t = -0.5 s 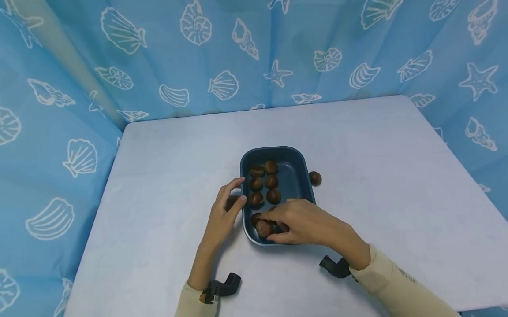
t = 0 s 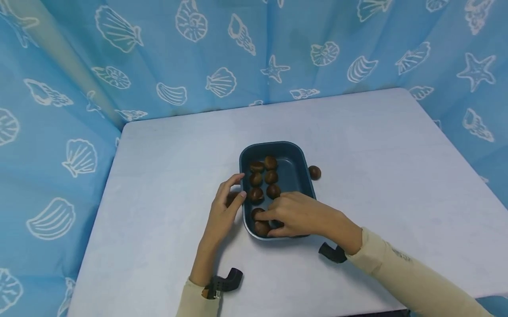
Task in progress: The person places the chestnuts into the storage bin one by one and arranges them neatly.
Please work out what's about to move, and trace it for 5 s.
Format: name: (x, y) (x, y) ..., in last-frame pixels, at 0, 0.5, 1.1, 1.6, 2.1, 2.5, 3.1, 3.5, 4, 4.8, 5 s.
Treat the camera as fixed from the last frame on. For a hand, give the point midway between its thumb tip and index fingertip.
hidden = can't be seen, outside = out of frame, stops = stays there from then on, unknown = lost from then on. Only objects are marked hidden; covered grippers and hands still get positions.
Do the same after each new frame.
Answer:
brown chestnut: (314, 173) (314, 173) (314, 173) (314, 173) (315, 172) (317, 175) (325, 178) (316, 192) (305, 207) (284, 221) (281, 222)
right hand: (266, 226) (264, 225) (306, 165) (320, 172) (317, 176) (321, 177) (326, 184) (317, 196) (306, 208) (285, 217) (283, 218)

